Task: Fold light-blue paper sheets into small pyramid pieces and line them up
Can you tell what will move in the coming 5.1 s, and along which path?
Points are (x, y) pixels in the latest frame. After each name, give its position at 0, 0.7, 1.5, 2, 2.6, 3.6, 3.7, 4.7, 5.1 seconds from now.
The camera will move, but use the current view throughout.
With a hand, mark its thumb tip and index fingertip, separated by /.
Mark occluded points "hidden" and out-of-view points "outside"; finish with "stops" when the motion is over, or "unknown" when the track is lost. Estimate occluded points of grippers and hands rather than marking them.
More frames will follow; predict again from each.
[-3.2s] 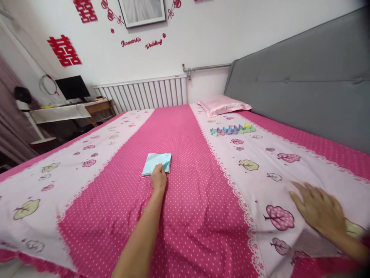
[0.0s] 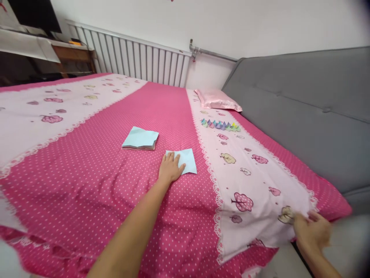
light-blue paper sheet: (182, 161) (182, 160) (180, 163) (182, 162) (181, 158) (178, 159) (178, 159) (178, 158) (174, 163)
left hand: (185, 164)/(178, 154) (181, 166)/(178, 154) (164, 161)/(167, 156) (166, 162)/(172, 159) (169, 161)/(168, 165) (176, 168)/(179, 159) (178, 169)/(179, 159) (180, 169)/(167, 155) (172, 167)/(174, 166)
right hand: (295, 210)/(301, 203) (169, 156)/(170, 150) (196, 158)/(194, 149) (194, 163)/(189, 159) (190, 161)/(189, 161) (181, 165)/(178, 156) (181, 166)/(179, 156) (192, 160)/(186, 157) (184, 171)/(182, 171)

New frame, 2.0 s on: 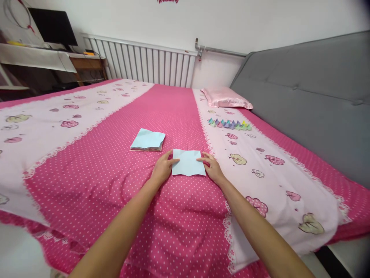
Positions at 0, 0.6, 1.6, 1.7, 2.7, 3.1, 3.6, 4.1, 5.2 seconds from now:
light-blue paper sheet: (188, 162) (188, 159) (185, 160) (185, 160) (185, 158) (181, 164) (186, 165) (184, 161) (181, 163)
left hand: (172, 163)/(179, 160) (176, 162)/(175, 166) (183, 169)/(186, 160) (185, 170)/(186, 159) (187, 170)/(174, 156) (179, 168)/(181, 167) (178, 169)/(181, 169) (180, 167)/(178, 170) (181, 168)/(179, 159)
right hand: (202, 164)/(197, 159) (197, 162)/(196, 162) (188, 166)/(185, 157) (188, 166)/(185, 157) (199, 161)/(193, 157) (191, 172)/(189, 172) (193, 167)/(189, 162) (189, 164)/(189, 168) (181, 168)/(180, 158)

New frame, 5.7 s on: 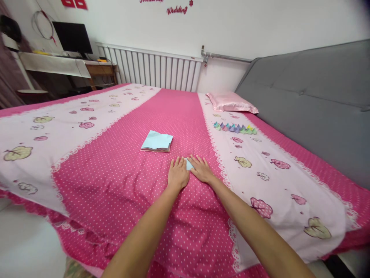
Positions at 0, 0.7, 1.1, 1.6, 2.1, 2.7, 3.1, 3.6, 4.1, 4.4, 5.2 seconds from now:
light-blue paper sheet: (189, 164) (191, 161) (190, 161) (195, 157) (205, 139) (219, 127) (210, 132) (207, 130) (211, 126) (211, 126) (208, 127)
left hand: (188, 169)/(186, 159) (185, 169)/(182, 157) (184, 169)/(181, 159) (182, 168)/(182, 160) (191, 142)/(198, 142) (217, 131)/(222, 129) (208, 131)/(210, 132) (205, 129)/(209, 128) (215, 132)/(215, 129) (213, 131)/(214, 131) (209, 132)/(208, 134)
right hand: (191, 169)/(188, 158) (199, 160)/(197, 152) (194, 163)/(197, 152) (197, 160)/(197, 154) (209, 142)/(207, 136) (222, 130)/(223, 123) (218, 135)/(215, 124) (215, 137)/(213, 134) (215, 131)/(217, 133) (216, 131)/(221, 128) (218, 131)/(218, 132)

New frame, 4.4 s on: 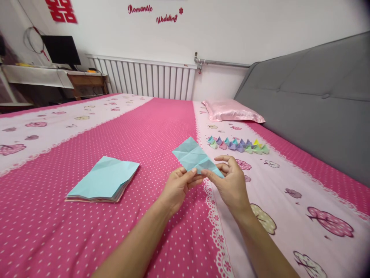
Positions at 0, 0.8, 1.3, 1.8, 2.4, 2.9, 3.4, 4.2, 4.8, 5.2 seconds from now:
light-blue paper sheet: (196, 158) (191, 157) (200, 166) (202, 165) (201, 159) (198, 159) (201, 162) (203, 168) (207, 177) (207, 177)
left hand: (198, 168)/(202, 167) (193, 168)/(191, 172) (184, 160)/(190, 154) (193, 165)/(194, 154) (199, 170)/(198, 159) (199, 169)/(200, 165) (202, 173)/(203, 175) (193, 165)/(192, 175) (201, 171)/(200, 177) (209, 177)/(205, 164)
right hand: (204, 170)/(215, 161) (209, 167)/(209, 167) (209, 168)/(219, 145) (207, 175)/(200, 170) (208, 169)/(211, 170) (213, 164)/(222, 153) (207, 169)/(208, 171) (214, 168)/(210, 156) (202, 177)/(202, 159) (206, 174)/(204, 164)

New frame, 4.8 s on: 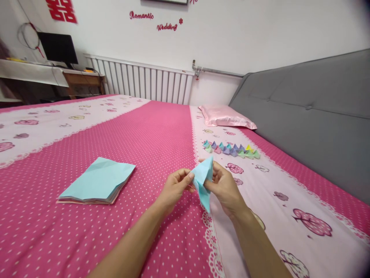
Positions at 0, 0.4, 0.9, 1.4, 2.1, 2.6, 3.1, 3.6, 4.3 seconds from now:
light-blue paper sheet: (202, 179) (202, 180) (196, 183) (194, 187) (191, 194) stops
left hand: (196, 174)/(196, 180) (204, 180)/(200, 167) (196, 180)/(201, 168) (193, 181)/(198, 175) (190, 197)/(188, 183) (182, 199)/(181, 194) (181, 192)/(188, 192) (186, 196)/(190, 198) (188, 198)/(186, 200)
right hand: (197, 179)/(198, 162) (201, 177)/(199, 167) (203, 179)/(194, 173) (196, 183)/(194, 180) (195, 194)/(190, 182) (204, 199)/(202, 204) (202, 195)/(196, 188) (202, 200)/(194, 191) (202, 194)/(195, 194)

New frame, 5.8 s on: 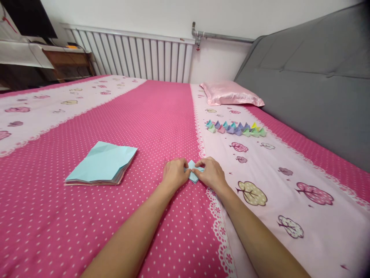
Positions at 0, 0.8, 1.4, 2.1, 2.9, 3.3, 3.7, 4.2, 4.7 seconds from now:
light-blue paper sheet: (193, 171) (194, 172) (195, 171) (193, 172) (193, 156) (191, 155) (192, 155) (196, 155) (193, 156)
left hand: (188, 170)/(187, 168) (185, 171)/(187, 168) (193, 170)/(186, 168) (177, 173)/(186, 169) (195, 160)/(195, 160) (193, 158)/(193, 158) (193, 159)/(195, 159) (196, 161)/(198, 158) (194, 155)/(195, 162)
right hand: (194, 169)/(196, 166) (205, 172)/(197, 166) (208, 173)/(197, 167) (209, 173)/(196, 166) (197, 157)/(195, 158) (195, 161)/(197, 143) (199, 161)/(193, 157) (197, 158)/(197, 156) (195, 159)/(200, 139)

